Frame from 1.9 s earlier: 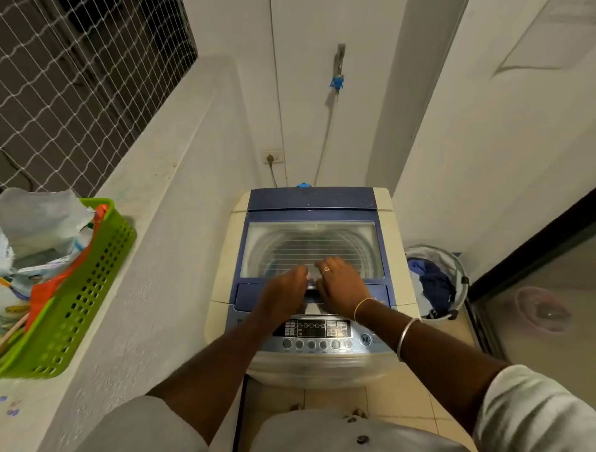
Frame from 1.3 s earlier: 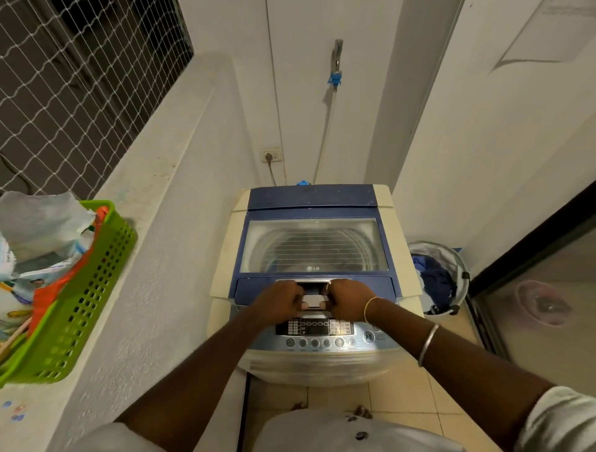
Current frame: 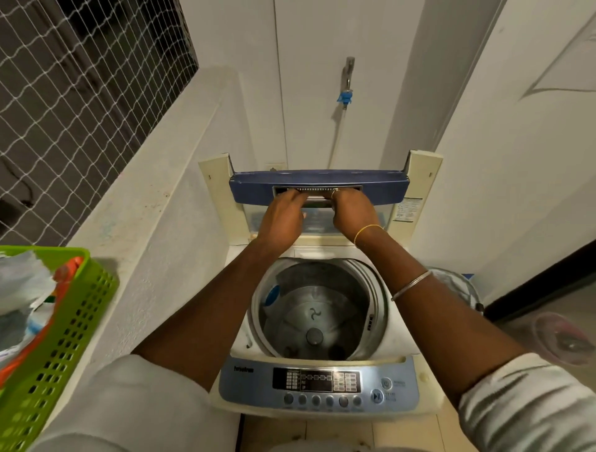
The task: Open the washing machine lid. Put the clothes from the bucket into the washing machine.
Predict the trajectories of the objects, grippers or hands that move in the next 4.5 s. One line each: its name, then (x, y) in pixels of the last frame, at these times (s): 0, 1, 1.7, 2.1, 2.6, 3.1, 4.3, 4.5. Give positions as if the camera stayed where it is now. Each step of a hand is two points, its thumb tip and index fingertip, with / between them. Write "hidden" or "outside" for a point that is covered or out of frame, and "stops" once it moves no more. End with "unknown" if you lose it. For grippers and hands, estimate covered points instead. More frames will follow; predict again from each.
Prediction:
bundle of blue and pale grey clothes: (442, 311) (442, 311) (442, 311) (442, 311) (442, 311) (442, 311) (440, 291) (446, 271)
left hand: (302, 216)/(306, 195) (309, 265)/(304, 244) (368, 329)/(355, 302) (447, 337)/(427, 309) (482, 290)/(470, 271) (456, 280)/(441, 269) (446, 273)/(443, 284) (464, 256)/(468, 263)
right hand: (335, 212)/(329, 200) (324, 273)/(336, 249) (388, 345)/(397, 305) (450, 344)/(454, 307) (478, 298)/(481, 274) (472, 279)/(470, 267) (464, 274)/(463, 275) (478, 252)/(475, 257)

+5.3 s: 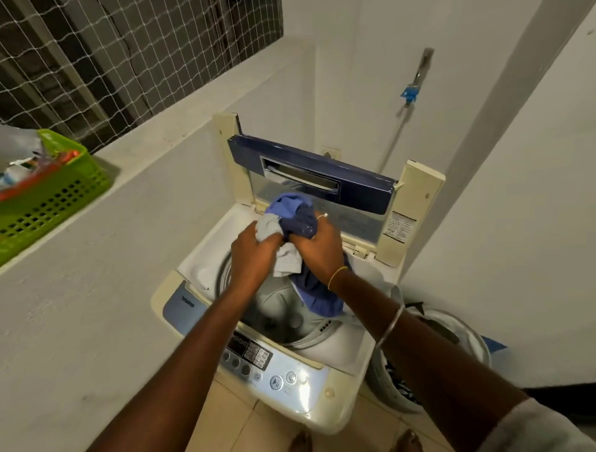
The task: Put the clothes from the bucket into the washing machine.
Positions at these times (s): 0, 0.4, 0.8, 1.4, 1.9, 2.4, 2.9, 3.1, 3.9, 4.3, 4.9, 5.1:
bundle of blue and pale grey clothes: (292, 238) (296, 292) (286, 297) (286, 297) (286, 297) (286, 297) (286, 297) (286, 297) hidden hidden hidden hidden
dark grey-green garment with white tag: (438, 331) (438, 331) (438, 331) (438, 331) (413, 341) (425, 329) (424, 279) (364, 230) (285, 303) stops
black and white leaf-print garment: (400, 384) (400, 384) (400, 384) (400, 384) (400, 384) (400, 384) (400, 384) (400, 384) (400, 384) (400, 384) (426, 372) (421, 375)
left hand: (284, 232)/(281, 229) (295, 290)/(283, 281) (376, 273)/(375, 279) (431, 313)/(430, 313) (417, 344)/(408, 322) (427, 317)/(425, 316) (433, 271)/(431, 270) (368, 234)/(368, 232) (360, 273)/(362, 269) (444, 299)/(448, 299) (429, 369)/(423, 350) (416, 385)/(418, 358)
right hand: (289, 233)/(294, 225) (303, 286)/(310, 278) (380, 276)/(378, 277) (446, 317)/(445, 321) (422, 337)/(432, 323) (447, 323)/(446, 320) (453, 276)/(449, 282) (389, 237)/(386, 246) (374, 267)/(373, 265) (451, 300)/(447, 305) (424, 373)/(443, 360) (420, 382)/(439, 367)

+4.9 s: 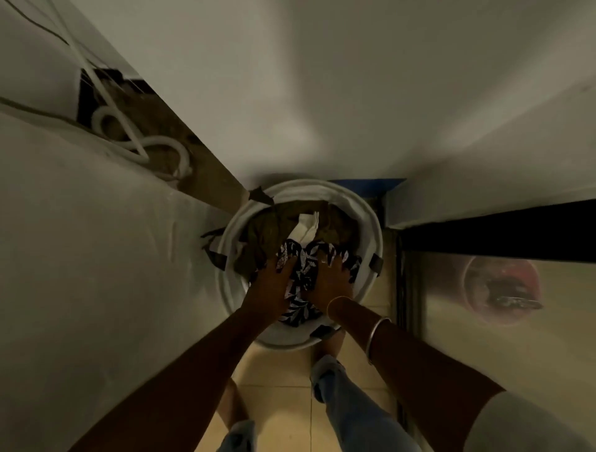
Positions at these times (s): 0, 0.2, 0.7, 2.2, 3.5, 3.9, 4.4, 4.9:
black and white leaf-print garment: (305, 278) (307, 275) (291, 271) outside outside outside stops
off-white garment: (304, 228) (304, 228) (304, 228) (304, 228) (304, 228) (304, 228) (304, 228) (293, 261)
left hand: (300, 285)/(290, 256) (297, 300)/(294, 262) (268, 296)/(267, 263) outside unknown
right hand: (297, 290)/(323, 252) (303, 293)/(323, 257) (287, 293)/(291, 272) outside unknown

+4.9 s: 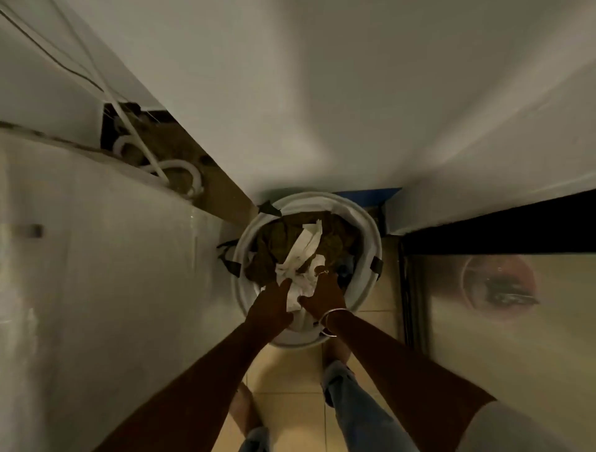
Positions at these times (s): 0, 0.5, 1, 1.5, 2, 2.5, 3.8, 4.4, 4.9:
off-white garment: (301, 268) (301, 269) (292, 250) outside outside outside hidden outside outside
olive green garment: (291, 242) (291, 242) (291, 242) (291, 242) (291, 242) (291, 242) (273, 265) (285, 260) (28, 265)
left hand: (296, 314)/(292, 280) (291, 296)/(287, 276) (258, 291)/(256, 290) unknown
right hand: (295, 298)/(315, 268) (302, 288)/(317, 271) (270, 285)/(283, 280) unknown

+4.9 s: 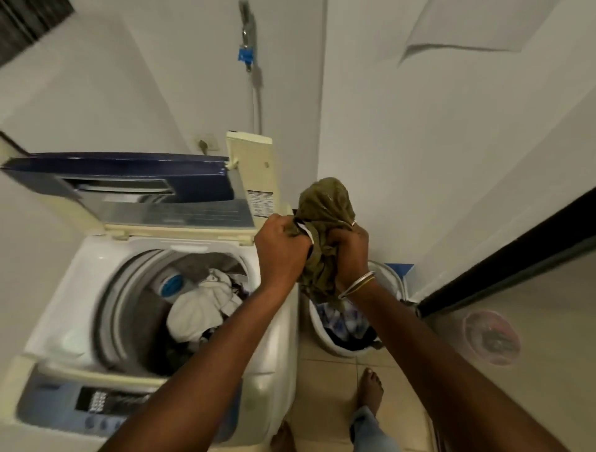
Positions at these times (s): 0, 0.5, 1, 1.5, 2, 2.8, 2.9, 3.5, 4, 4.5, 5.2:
olive green garment: (322, 233) (160, 227) (213, 319) (219, 310) (219, 310) (219, 310) (219, 310) (219, 310) (219, 310) (219, 310) hidden
blue plaid shirt: (343, 322) (343, 322) (343, 322) (343, 322) (343, 322) (344, 306) (341, 309) (348, 293) (329, 259) (134, 210) (205, 294)
left hand: (288, 226)/(292, 236) (69, 252)/(84, 243) (163, 303)/(161, 293) (285, 246)/(288, 244) (355, 247)/(357, 251) (347, 320)/(327, 291) (343, 320)/(326, 288) (337, 281)/(340, 280) (297, 242)/(300, 244) outside (175, 316)/(169, 306)
right hand: (321, 238)/(314, 219) (130, 241)/(119, 226) (193, 293)/(207, 283) (288, 250)/(291, 256) (363, 259)/(364, 262) (348, 310)/(351, 281) (348, 310)/(350, 279) (360, 285)/(364, 286) (331, 249)/(331, 243) (90, 214)/(94, 188) (190, 310)/(207, 288)

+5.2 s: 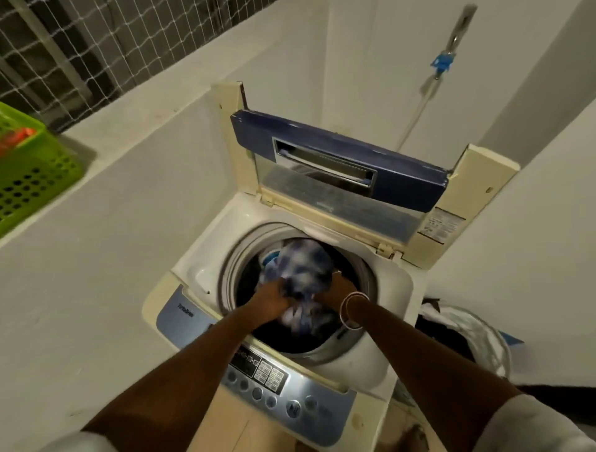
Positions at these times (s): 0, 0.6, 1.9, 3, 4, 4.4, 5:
blue plaid shirt: (302, 280) (296, 296) stops
black garment: (445, 337) (445, 337) (429, 361) (485, 344) (507, 123) (317, 15) (288, 134)
left hand: (300, 297)/(292, 284) (364, 266)/(366, 265) (427, 376)/(426, 332) (475, 322)/(473, 323) outside unknown
right hand: (311, 296)/(326, 280) (376, 275)/(377, 271) (437, 374)/(451, 338) (507, 346)/(510, 342) outside unknown

